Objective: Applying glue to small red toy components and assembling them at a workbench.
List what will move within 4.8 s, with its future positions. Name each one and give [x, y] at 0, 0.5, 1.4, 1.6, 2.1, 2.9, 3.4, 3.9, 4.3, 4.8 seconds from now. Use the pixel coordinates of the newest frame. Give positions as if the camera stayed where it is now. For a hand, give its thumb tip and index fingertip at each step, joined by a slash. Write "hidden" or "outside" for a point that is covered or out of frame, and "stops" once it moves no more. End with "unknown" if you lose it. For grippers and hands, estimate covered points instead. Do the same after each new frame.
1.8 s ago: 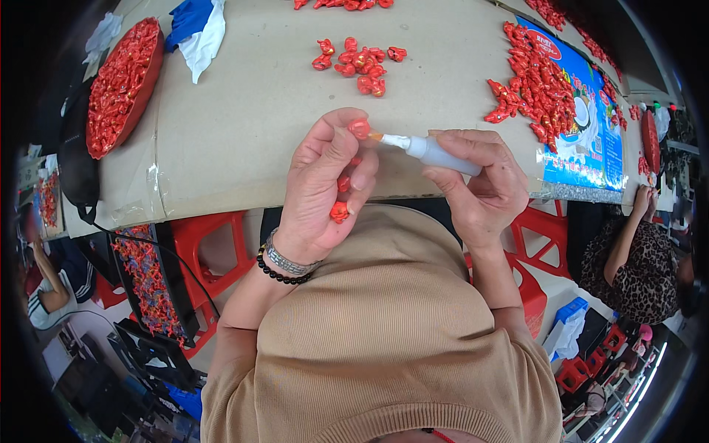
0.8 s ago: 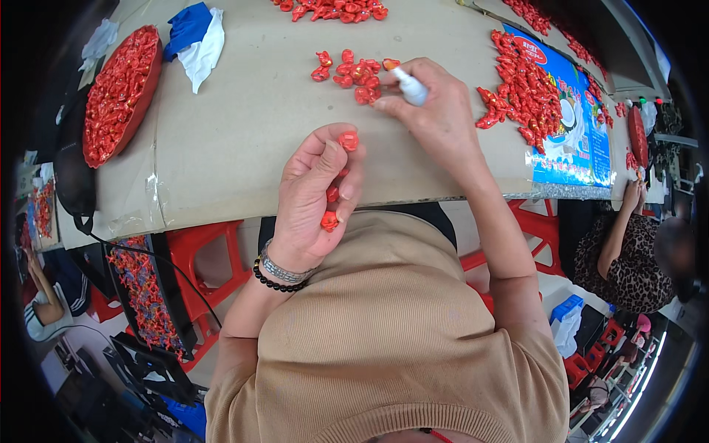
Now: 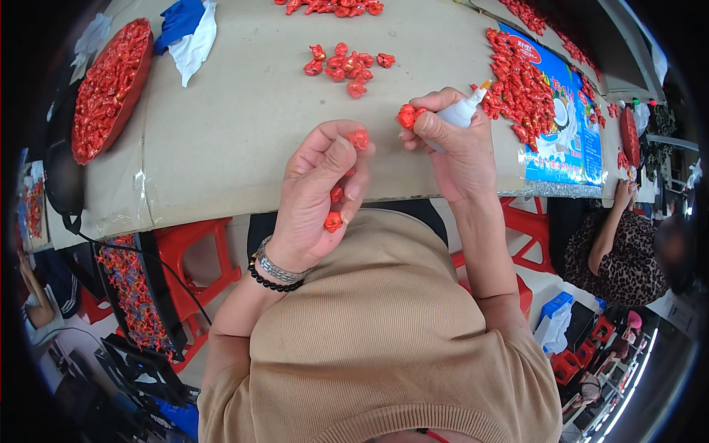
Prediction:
white glue bottle with needle tip: [456, 115] [460, 141] [439, 157] [436, 157] [436, 137] [425, 134] [425, 137] [424, 139] [423, 140] [419, 142]
red cone-shaped toy piece: [359, 140] [363, 141] [365, 150] [365, 151] [371, 138] [367, 146] stops
red rounded toy piece with gold marks: [409, 116] [402, 129] [380, 144] [380, 146] [390, 132] [388, 144] stops
red cone-shaped toy piece: [333, 221] [341, 220] [349, 217] [348, 215] [346, 212] hidden hidden [340, 213] stops
left hand: [341, 137]/[359, 130] [352, 140]/[363, 130] [367, 153]/[364, 150] [369, 155]/[364, 152] [357, 134]/[361, 142] [364, 147]/[365, 143] [365, 153]/[369, 147] [364, 154]/[368, 149] stops
right hand: [412, 115]/[417, 106] [398, 138]/[417, 125] [373, 155]/[396, 142] [371, 154]/[393, 144] [383, 139]/[388, 119] [380, 142]/[389, 145] [380, 145]/[391, 147] [378, 147]/[390, 149] stops

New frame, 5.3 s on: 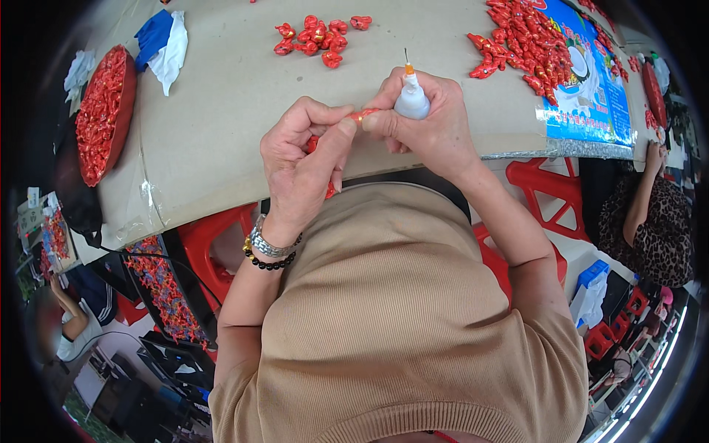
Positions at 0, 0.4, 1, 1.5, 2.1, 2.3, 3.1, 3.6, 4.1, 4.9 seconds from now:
white glue bottle with needle tip: [412, 99] [416, 100] [423, 103] [530, 37] [499, 59] [454, 76] [428, 109] [420, 110] [430, 108] [427, 105]
red cone-shaped toy piece: hidden hidden hidden [336, 118] [335, 106] [325, 104] [329, 108] [332, 110] [332, 109] [322, 105]
red cone-shaped toy piece: [330, 190] [330, 191] [338, 187] [308, 199] [311, 192] [304, 194] [312, 193] [314, 194] [318, 190] [317, 186]
left hand: [347, 122]/[350, 119] [328, 105]/[340, 118] [342, 105]/[353, 112] [330, 122]/[348, 93] [320, 108]/[349, 88] [308, 107]/[338, 81] [319, 106]/[333, 97] [324, 111]/[337, 99] [325, 112]/[331, 99] [318, 112]/[316, 93]
right hand: [361, 117]/[376, 117] [364, 110]/[365, 96] [371, 112]/[373, 99] [503, 28]/[506, 24] [481, 68]/[486, 21] [441, 90]/[440, 50] [423, 124]/[434, 93] [434, 119]/[426, 97] [429, 122]/[437, 93] [428, 120]/[433, 92]

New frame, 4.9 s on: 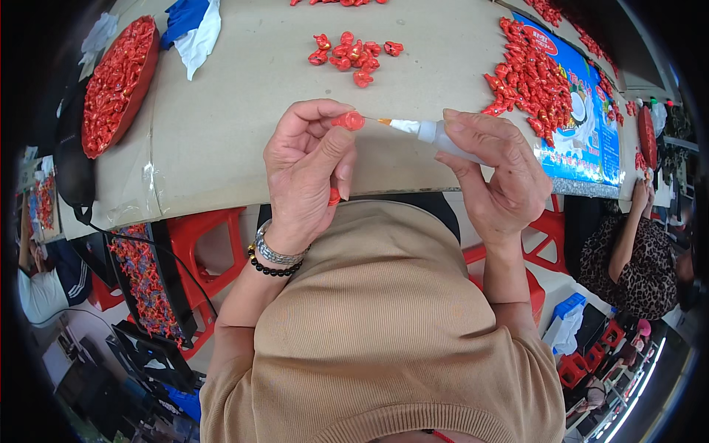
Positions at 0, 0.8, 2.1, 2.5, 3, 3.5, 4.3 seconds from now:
white glue bottle with needle tip: [448, 137] [441, 144] [441, 140] [447, 140] [446, 139] [446, 145] [447, 86]
red cone-shaped toy piece: [333, 197] [335, 196] [330, 212] [337, 208] [340, 206] [337, 203] [335, 210]
left hand: [346, 126]/[345, 107] [345, 121]/[342, 104] [331, 118]/[357, 138] [336, 119]/[360, 121] [347, 122]/[359, 120] [340, 121]/[345, 112] [345, 133]/[353, 127]
right hand: [444, 150]/[457, 127] [435, 156]/[450, 133] [442, 150]/[450, 130] [434, 153]/[455, 128] [433, 153]/[454, 129] [439, 159]/[452, 132] [422, 97]/[432, 72]

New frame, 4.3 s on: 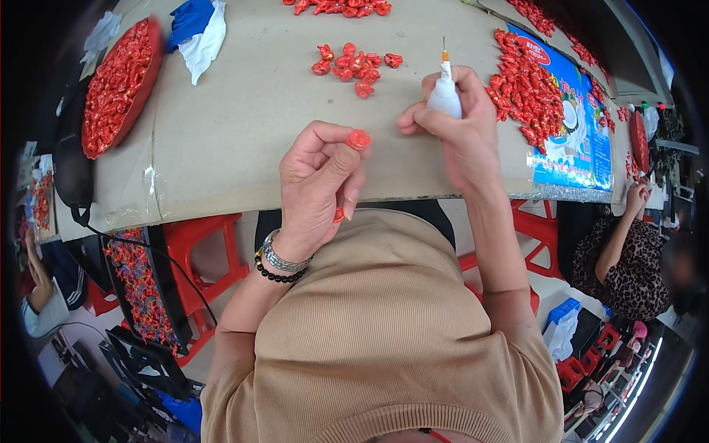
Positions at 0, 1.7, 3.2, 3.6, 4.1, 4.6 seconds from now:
white glue bottle with needle tip: [444, 97] [474, 118] [440, 149] [434, 146] [440, 142] [448, 158]
red cone-shaped toy piece: [358, 140] [366, 137] [373, 146] [376, 147] [384, 142] [388, 134]
red rounded toy piece with gold marks: [363, 89] [423, 123] [386, 139] [389, 141] [398, 137] [404, 141]
left hand: [348, 141]/[355, 136] [351, 140]/[361, 135] [372, 149]/[369, 152] [372, 153]/[371, 153] [379, 148]/[381, 145] [380, 134]/[383, 122]
right hand: [420, 107]/[431, 83] [433, 117]/[435, 117] [396, 134]/[400, 143] [393, 137]/[402, 149] [398, 133]/[408, 143] [402, 144]/[413, 128]

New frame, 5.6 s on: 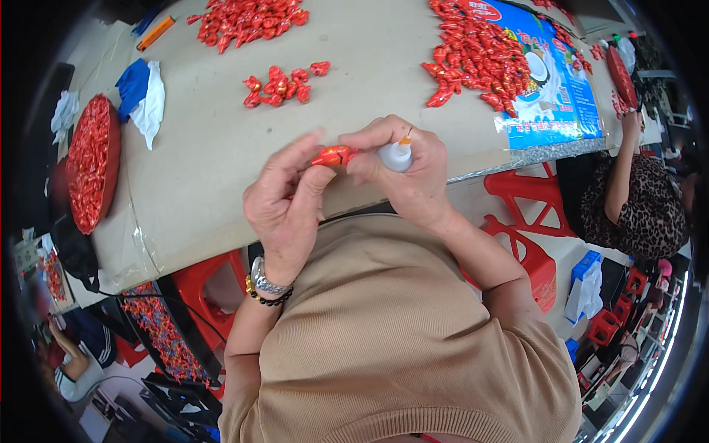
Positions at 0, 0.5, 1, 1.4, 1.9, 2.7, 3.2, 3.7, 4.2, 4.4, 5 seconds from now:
white glue bottle with needle tip: [397, 155] [477, 57] [466, 82] [403, 117] [394, 123] [410, 122] [404, 156] [386, 161] [384, 159] [386, 159] [391, 160]
red cone-shaped toy piece: hidden [320, 186] [316, 159] [302, 150] [302, 154] [304, 158] stops
left hand: [322, 165]/[314, 141] [269, 150]/[314, 155] [298, 155]/[323, 139] [265, 151]/[307, 142] [280, 152]/[306, 146] [280, 148]/[310, 140] [278, 153]/[306, 156] [281, 152]/[307, 154] unknown
right hand: [351, 160]/[347, 146] [451, 55]/[458, 48] [440, 88]/[439, 43] [385, 140]/[383, 99] [382, 141]/[369, 108] [398, 139]/[421, 102] [395, 168]/[408, 143] [374, 170]/[383, 149] [373, 168]/[379, 148] [374, 166]/[382, 147] [378, 169]/[387, 149]

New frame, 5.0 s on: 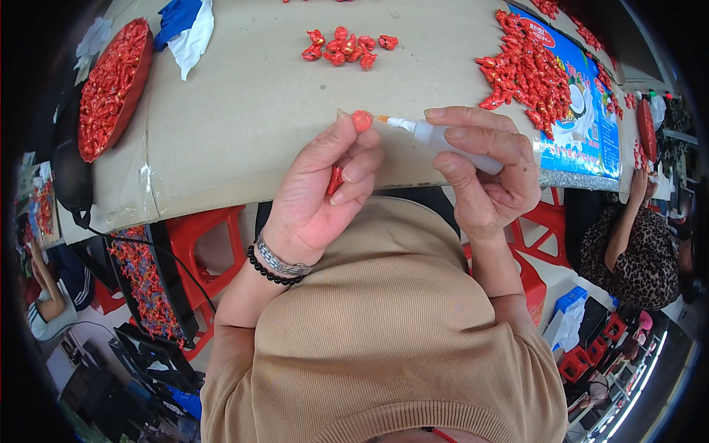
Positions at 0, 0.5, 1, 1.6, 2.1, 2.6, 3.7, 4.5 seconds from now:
white glue bottle with needle tip: [453, 144] [452, 145] [451, 150] [447, 152] [453, 148] [443, 147] [452, 127] [450, 128]
red cone-shaped toy piece: [361, 121] [358, 119] [356, 116] [355, 114] [358, 116] [359, 123] [346, 127] [349, 130]
left hand: [335, 115]/[363, 121] [335, 115]/[360, 119] [331, 112]/[357, 116] [327, 109]/[354, 111] [330, 108]/[358, 115] [329, 110]/[365, 125] [318, 108]/[356, 136] [313, 107]/[357, 136]
right hand: [436, 150]/[455, 132] [437, 151]/[454, 133] [438, 155]/[454, 139] [429, 164]/[453, 145] [436, 154]/[457, 135] [425, 157]/[448, 138] [449, 130]/[464, 109] [450, 128]/[464, 108]

